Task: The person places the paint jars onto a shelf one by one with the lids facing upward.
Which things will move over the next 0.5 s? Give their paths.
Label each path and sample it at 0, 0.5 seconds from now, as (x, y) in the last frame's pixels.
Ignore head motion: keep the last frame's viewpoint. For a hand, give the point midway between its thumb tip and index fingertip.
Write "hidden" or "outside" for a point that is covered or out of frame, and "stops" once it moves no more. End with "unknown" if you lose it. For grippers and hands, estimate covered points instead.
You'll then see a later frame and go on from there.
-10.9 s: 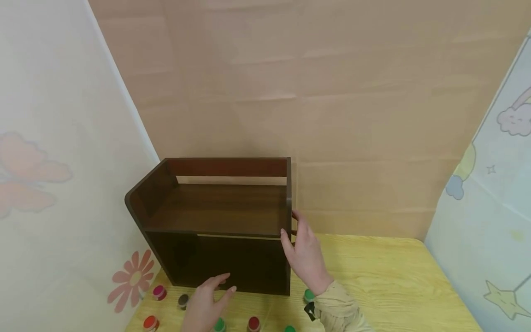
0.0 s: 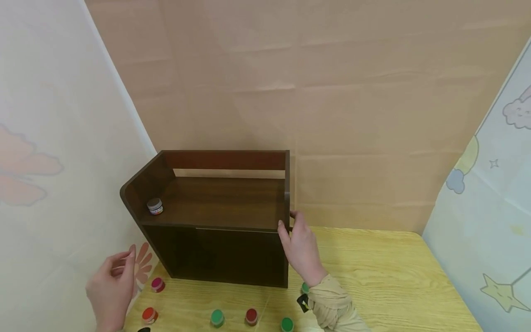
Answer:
left hand: (131, 256) (145, 280)

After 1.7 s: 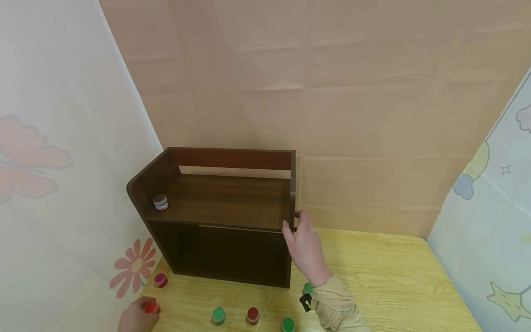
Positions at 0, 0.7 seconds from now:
orange paint jar: (152, 308) (158, 289)
left hand: (155, 315) (165, 290)

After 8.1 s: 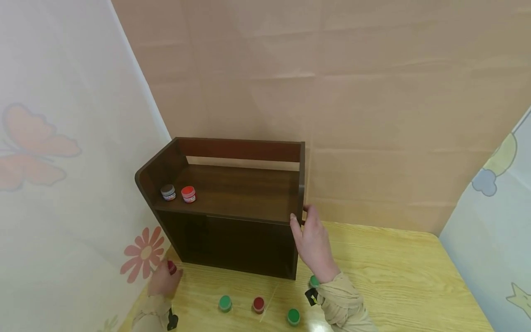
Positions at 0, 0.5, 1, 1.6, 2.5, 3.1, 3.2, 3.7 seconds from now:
magenta paint jar: (171, 267) (174, 269) (179, 265) (185, 254) (206, 239) (214, 236) (214, 235) (212, 228)
left hand: (175, 267) (175, 271) (184, 269) (192, 255) (213, 241) (220, 238) (221, 238) (219, 233)

